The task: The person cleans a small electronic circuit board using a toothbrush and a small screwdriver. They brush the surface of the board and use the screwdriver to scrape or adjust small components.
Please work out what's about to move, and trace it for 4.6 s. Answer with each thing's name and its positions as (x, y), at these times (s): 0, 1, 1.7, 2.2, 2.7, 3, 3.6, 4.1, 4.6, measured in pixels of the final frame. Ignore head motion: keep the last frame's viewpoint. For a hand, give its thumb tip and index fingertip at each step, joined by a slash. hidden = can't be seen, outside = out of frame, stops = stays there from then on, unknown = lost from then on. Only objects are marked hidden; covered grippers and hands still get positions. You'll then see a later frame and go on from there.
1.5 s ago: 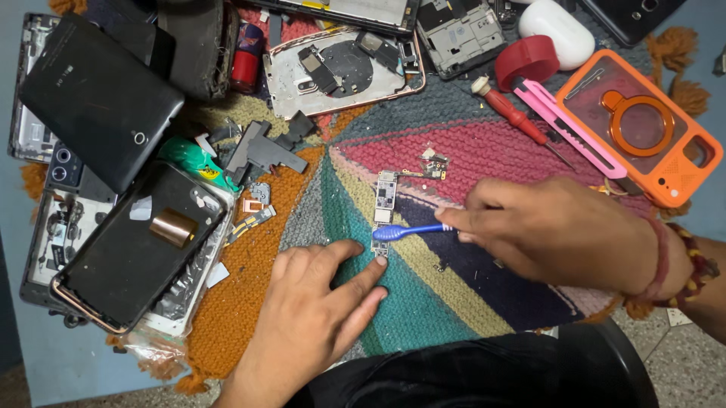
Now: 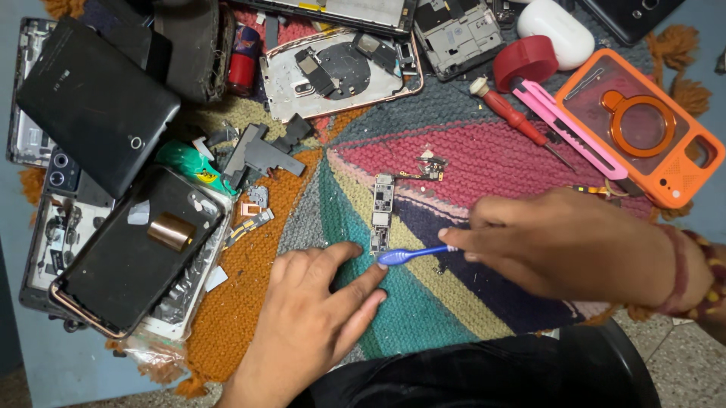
blue and pink toothbrush: (463, 246) (497, 133) (504, 135) (496, 128) stops
small phone circuit board: (381, 216) (380, 213) (384, 215) (384, 215) (384, 215) (384, 215) (397, 210) (389, 216) (390, 216)
left hand: (380, 303)/(382, 269) (383, 303)/(380, 250) (384, 305)/(377, 258) (385, 304)/(380, 258) (385, 307)/(383, 269) (386, 309)/(381, 268) (386, 311)/(386, 268) (386, 314)/(390, 274) (386, 315)/(386, 275)
right hand: (489, 259)/(445, 240) (470, 221)/(465, 174) (503, 162)/(507, 119) (489, 157)/(482, 130) (463, 190)/(446, 161) (460, 211)/(427, 188) (458, 194)/(441, 174) (473, 195)/(442, 180) (484, 164)/(468, 142)

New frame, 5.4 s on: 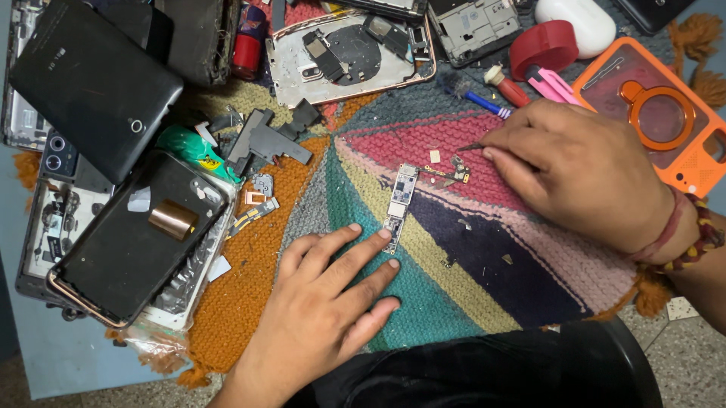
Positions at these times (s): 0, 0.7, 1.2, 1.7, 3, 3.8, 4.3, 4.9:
blue and pink toothbrush: (508, 116) (508, 116) (520, 125) (534, 133) (471, 209) (271, 261) (282, 319) (295, 384)
small thin metal bracket: (471, 147) (492, 175) (501, 166) stops
small red screwdriver: (516, 96) (516, 96) (516, 96) (519, 95) (520, 147) stops
left hand: (392, 308)/(393, 268) (391, 308)/(392, 267) (393, 308)/(392, 268) (394, 312)/(393, 276) (394, 306)/(389, 255) (395, 309)/(383, 272) (396, 301)/(393, 257) (382, 302)/(380, 258)
right hand: (488, 159)/(489, 145) (500, 182)/(495, 158) (510, 143)/(514, 104) (527, 147)/(539, 126) (513, 235)/(470, 208) (362, 260)/(327, 233) outside (399, 335)/(343, 327)

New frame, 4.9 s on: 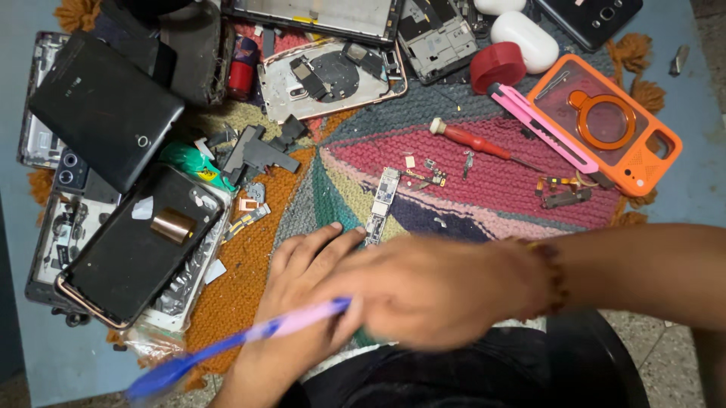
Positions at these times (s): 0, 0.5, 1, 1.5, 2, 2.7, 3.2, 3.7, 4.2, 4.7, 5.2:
blue and pink toothbrush: (272, 328) (436, 213) (442, 206) (444, 219) (441, 231) (440, 225) (460, 173) (435, 183) (438, 191) (448, 212) (447, 211)
left hand: (364, 295)/(361, 254) (376, 297)/(369, 252) (374, 298)/(368, 254) (375, 297)/(369, 253) (374, 295)/(367, 253) (374, 294)/(366, 248) (372, 295)/(366, 251) (372, 304)/(377, 270) (376, 313)/(378, 274) stops
right hand: (374, 313)/(323, 307) (482, 216)/(426, 203) (492, 214)/(432, 205) (500, 220)/(439, 210) (492, 229)/(435, 220) (487, 224)/(433, 213) (506, 195)/(454, 172) (469, 203)/(440, 173) (475, 209)/(435, 184) (499, 214)/(440, 200) (492, 217)/(437, 204)

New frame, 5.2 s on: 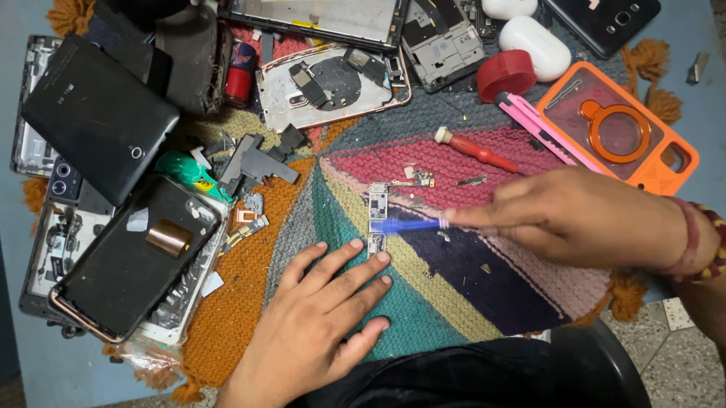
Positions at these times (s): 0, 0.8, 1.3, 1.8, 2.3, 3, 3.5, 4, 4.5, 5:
blue and pink toothbrush: (456, 222) (457, 219) (459, 216) (460, 231) (461, 221) (458, 202) (463, 214) (458, 226) (459, 219) (460, 210)
left hand: (384, 328)/(384, 287) (383, 318)/(378, 267) stops
right hand: (503, 230)/(446, 215) (511, 228)/(448, 216) (512, 219)/(454, 204) (512, 223)/(452, 209) (511, 225)/(454, 216) (512, 219)/(452, 204) (510, 218)/(454, 200) (508, 225)/(449, 208) stops

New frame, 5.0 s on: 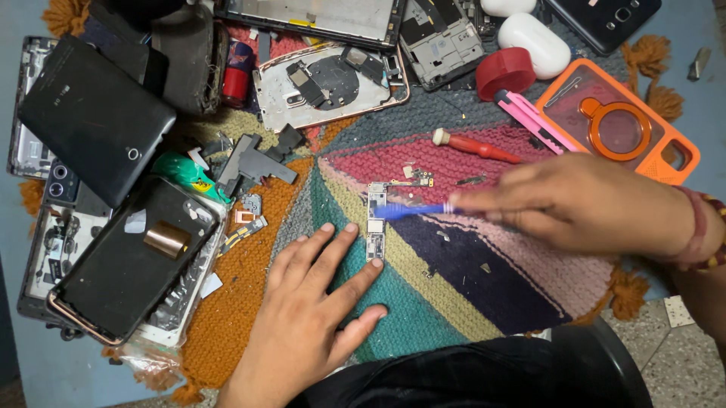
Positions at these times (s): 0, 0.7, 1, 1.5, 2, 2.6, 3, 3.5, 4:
blue and pink toothbrush: (459, 207) (456, 205) (458, 203) (458, 227) (457, 218) (460, 222) (456, 228) (443, 251) (447, 254)
right hand: (510, 217)/(448, 205) (509, 215)/(448, 200) (508, 217)/(450, 203) (510, 232)/(452, 221) (506, 227)/(450, 212) (515, 226)/(450, 214) (506, 241)/(443, 229) (491, 257)/(428, 248) (495, 257)/(433, 250)

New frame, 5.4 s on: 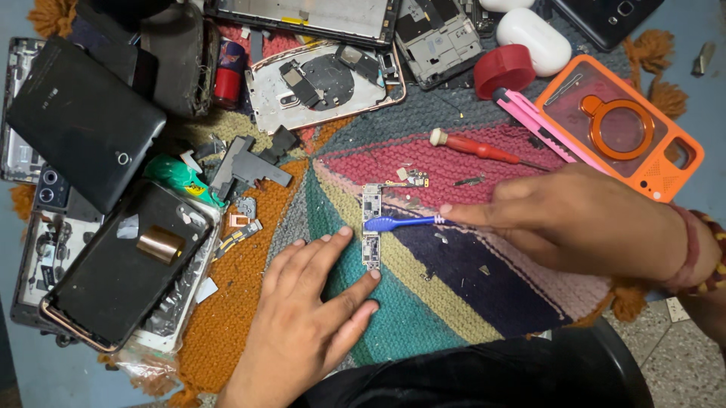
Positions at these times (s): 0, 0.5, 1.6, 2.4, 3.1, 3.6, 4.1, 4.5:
blue and pink toothbrush: (450, 219) (450, 232) (443, 233) (437, 203) (420, 236) (457, 236) (454, 208) (452, 219)
small phone circuit board: (371, 227) (370, 227) (371, 228) (371, 227) (383, 235) stops
left hand: (372, 313)/(376, 278) (372, 312)/(373, 277) (372, 313)/(371, 277) (372, 313)/(371, 266) (374, 325)/(389, 285) (392, 340)/(394, 285) (390, 335)/(383, 277) (388, 333)/(381, 274)
right hand: (496, 245)/(437, 231) (500, 230)/(443, 217) (495, 228)/(432, 211) (481, 226)/(437, 201) (463, 250)/(416, 232) (491, 246)/(444, 226) (492, 232)/(440, 209) (492, 240)/(438, 218)

